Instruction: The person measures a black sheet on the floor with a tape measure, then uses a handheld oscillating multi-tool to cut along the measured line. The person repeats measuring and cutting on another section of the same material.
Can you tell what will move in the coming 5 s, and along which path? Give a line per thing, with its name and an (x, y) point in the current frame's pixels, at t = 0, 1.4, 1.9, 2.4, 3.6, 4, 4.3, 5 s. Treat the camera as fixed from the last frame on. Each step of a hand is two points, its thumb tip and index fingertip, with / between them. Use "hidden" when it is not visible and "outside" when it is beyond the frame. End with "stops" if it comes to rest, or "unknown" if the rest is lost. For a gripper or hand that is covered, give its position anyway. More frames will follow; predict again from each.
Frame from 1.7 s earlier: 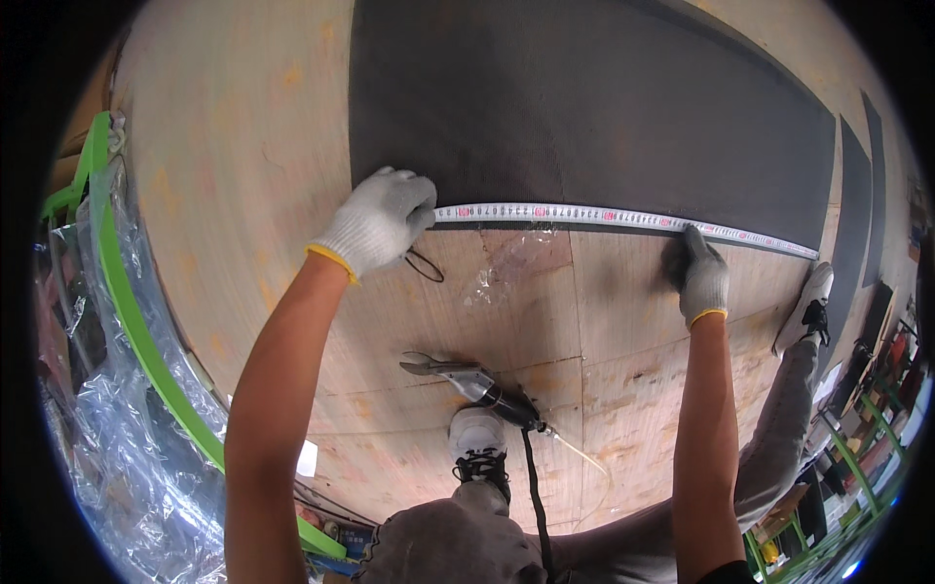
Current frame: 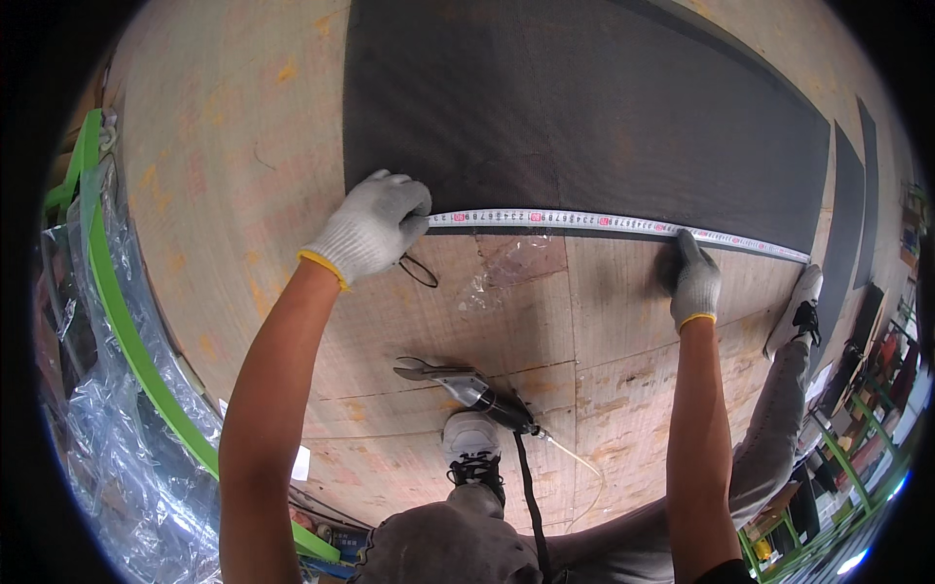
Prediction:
green tape measure: (409, 223) (401, 225) (395, 223) (405, 262) (568, 354) (601, 361) (601, 366) (573, 359)
left hand: (416, 221)/(411, 214) (407, 224)/(403, 222) (405, 223)/(404, 219) (424, 254)/(421, 246) (443, 224)/(438, 211) (371, 173)/(340, 157) (383, 169)/(348, 147) (566, 17)/outside
right hand: (687, 231)/(679, 238) (665, 234)/(653, 244) (665, 233)/(652, 247) (684, 253)/(681, 252) (612, 307)/(590, 304) (640, 319)/(616, 314) (631, 320)/(607, 318) (592, 318)/(595, 296)

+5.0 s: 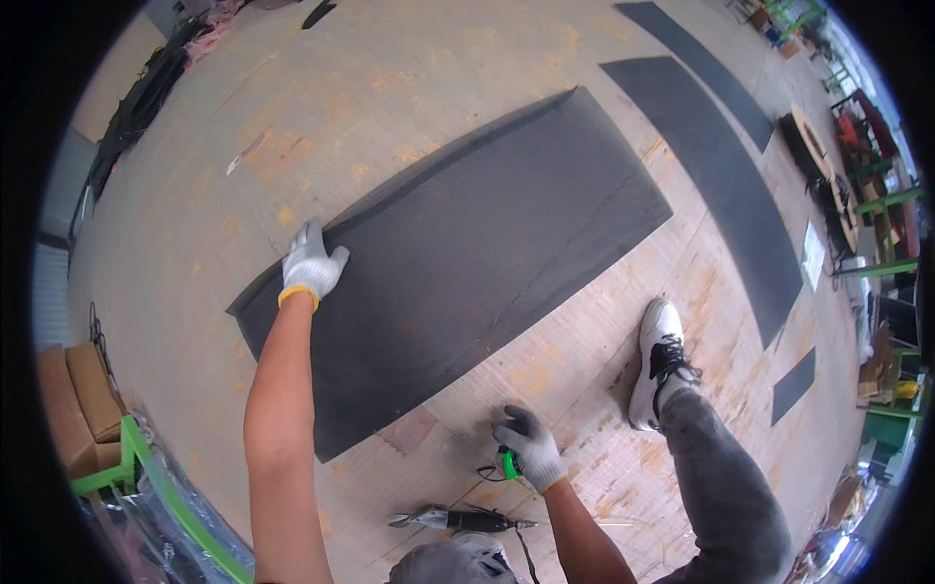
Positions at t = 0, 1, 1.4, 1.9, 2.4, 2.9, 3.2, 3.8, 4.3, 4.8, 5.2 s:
large black mesh sheet: (446, 263) (434, 239) (334, 224) (373, 275) (409, 319) (408, 316) (408, 316) (398, 308) (393, 306) (438, 329) (456, 353)
green tape measure: (508, 463) (493, 457) (543, 459) (591, 468) (568, 478) (479, 511) (546, 502) (680, 464) (609, 394) (651, 422) (639, 494)
silver and black pneumatic shears: (453, 520) (453, 520) (453, 520) (453, 520) (453, 520) (446, 516) (471, 506) (656, 472) stops
left hand: (340, 253)/(315, 223) (249, 246)/(249, 250) (168, 182)/(179, 184) (301, 339)/(309, 330) (397, 396)/(409, 392) (373, 462)/(358, 449) (380, 413)/(354, 386) (405, 421)/(370, 393) (404, 426)/(367, 396) (421, 456)/(402, 432) (532, 512)/(525, 494)
right hand: (496, 430)/(504, 408) (480, 426)/(478, 418) (543, 427)/(527, 409) (589, 447)/(597, 435) (550, 467)/(545, 447) (444, 513)/(440, 500) (463, 499)/(466, 496) (671, 444)/(674, 438) (602, 376)/(609, 366) (636, 405)/(639, 402) (615, 489)/(621, 439)

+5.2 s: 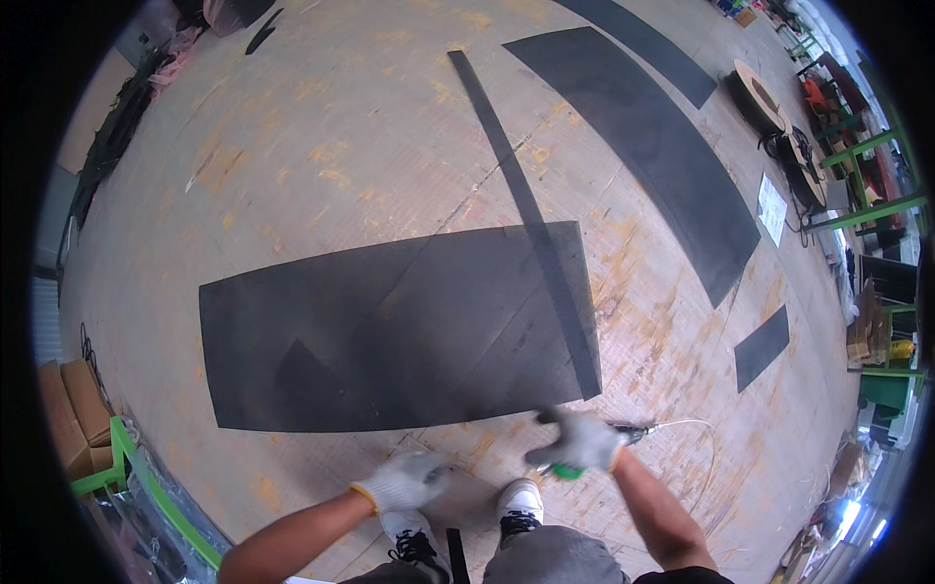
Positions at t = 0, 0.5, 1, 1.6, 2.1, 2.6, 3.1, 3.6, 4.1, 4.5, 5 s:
green tape measure: (565, 467) (519, 501) (527, 503) (600, 453) (568, 415) (587, 398) (582, 403) (591, 408) (585, 408) (583, 404) (574, 414)
left hand: (445, 481)/(444, 465) (491, 489)/(494, 475) (481, 484)/(486, 477) (290, 428)/(302, 424) (319, 402)/(329, 405) (334, 408)/(323, 414) (338, 425)/(338, 432) (346, 422)/(346, 429) (376, 455)/(374, 454) (430, 469)/(431, 465) (421, 448)/(419, 444)
right hand: (533, 460)/(543, 407) (480, 506)/(461, 450) (488, 496)/(479, 464) (574, 452)/(578, 454) (541, 411)/(543, 410) (565, 393)/(570, 389) (558, 397)/(559, 396) (568, 400)/(569, 398) (562, 403)/(561, 400) (557, 398)/(557, 399) (555, 406)/(552, 401)

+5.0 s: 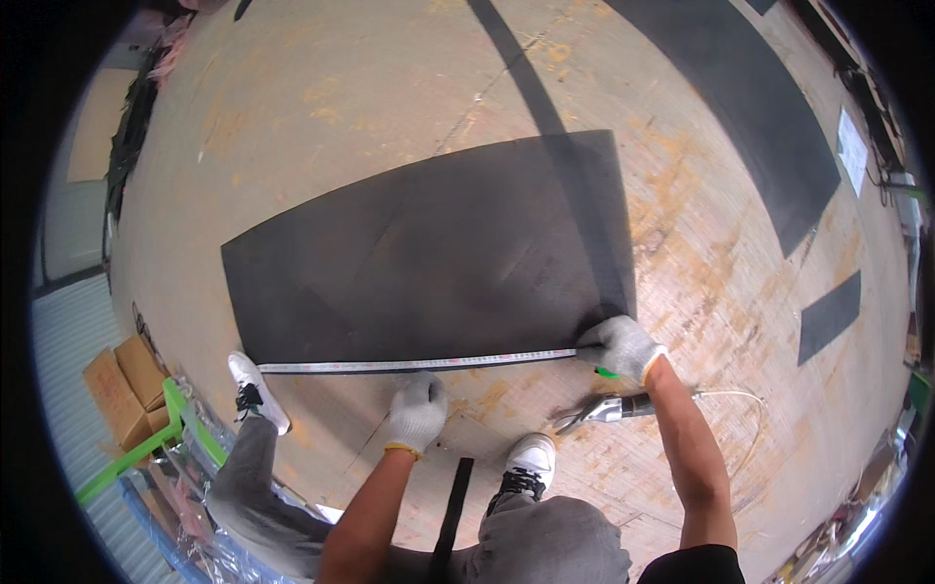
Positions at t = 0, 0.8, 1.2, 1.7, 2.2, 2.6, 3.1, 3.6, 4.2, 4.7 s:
green tape measure: (606, 365) (671, 346) (672, 345) (670, 348) (668, 362) (660, 348) (657, 347) (656, 347) (657, 348) (639, 344)
left hand: (438, 389)/(437, 385) (537, 417)/(536, 395) (544, 405)/(537, 360) (547, 386)/(548, 361) (609, 349)/(611, 344) (607, 350)/(608, 346) (601, 351)/(609, 346) (594, 348)/(602, 345) (507, 343)/(511, 337) (473, 337)/(475, 328)
right hand: (584, 354)/(583, 346) (648, 326)/(661, 326) (648, 323)/(660, 322) (651, 327)/(659, 326) (651, 344)/(665, 335) (643, 344)/(666, 336) (641, 345)/(665, 334) (641, 344)/(665, 332) (640, 346)/(665, 334) (635, 343)/(653, 336)

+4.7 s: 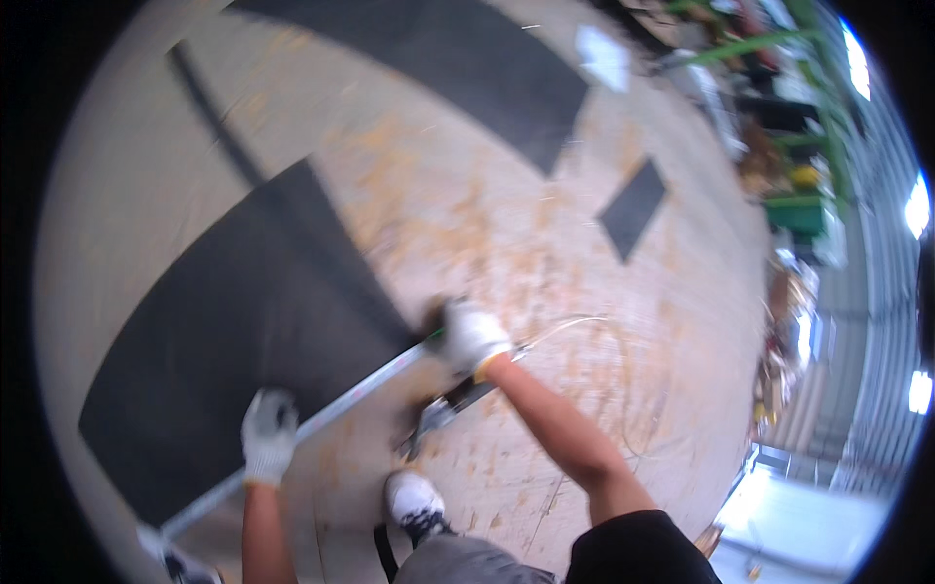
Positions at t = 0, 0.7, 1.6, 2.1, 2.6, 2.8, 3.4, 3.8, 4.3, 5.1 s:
green tape measure: (440, 337) (427, 340) (453, 342) (423, 332) (417, 340) (417, 340) (430, 339) (435, 338) (436, 323) (439, 321)
silver and black pneumatic shears: (446, 407) (446, 407) (446, 407) (446, 407) (446, 407) (446, 407) (446, 407) (452, 406) (418, 472) (400, 480)
left hand: (290, 413)/(287, 405) (363, 392)/(367, 384) (382, 385)/(398, 373) (378, 365)/(393, 354) (371, 363)/(386, 358) (379, 366)/(387, 360) (409, 359)/(402, 357) (416, 358)/(408, 358) (416, 345)/(407, 342) (420, 342)/(411, 340)
right hand: (435, 339)/(451, 322) (426, 339)/(438, 317) (446, 353)/(463, 315) (415, 343)/(431, 307) (441, 357)/(439, 337) (441, 363)/(438, 340) (451, 352)/(440, 338) (498, 390)/(474, 375) (447, 511)/(457, 496) (416, 515)/(426, 506)

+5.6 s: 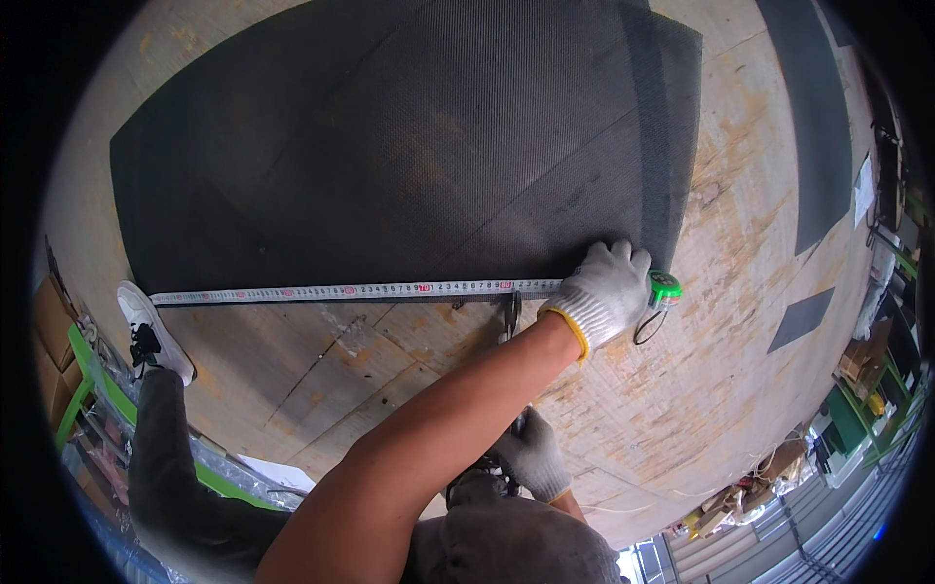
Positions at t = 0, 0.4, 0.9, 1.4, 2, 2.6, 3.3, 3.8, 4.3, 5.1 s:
green tape measure: (663, 289) (665, 289) (664, 289) (667, 289) (669, 291) (670, 289) (664, 291) (641, 218) (637, 222) (646, 219)
silver and black pneumatic shears: (516, 409) (514, 410) (513, 410) (515, 413) (517, 420) (516, 418) (513, 409) (503, 383) (543, 366) (571, 372)
left hand: (635, 299)/(622, 282) (632, 296)/(620, 281) (634, 292)/(622, 280) (635, 298)/(622, 281) (633, 292)/(622, 281) (632, 291)/(623, 279) (625, 291)/(619, 279) (612, 198)/(615, 186) (607, 202)/(613, 194) (298, 181)/(263, 166)
right hand: (490, 431)/(501, 415) (491, 428)/(505, 411) (488, 427)/(501, 410) (488, 434)/(500, 416) (497, 442)/(500, 435) (491, 434)/(500, 419) (485, 425)/(493, 410) (485, 425)/(492, 411) (545, 414)/(559, 392) (636, 215)/(631, 197)

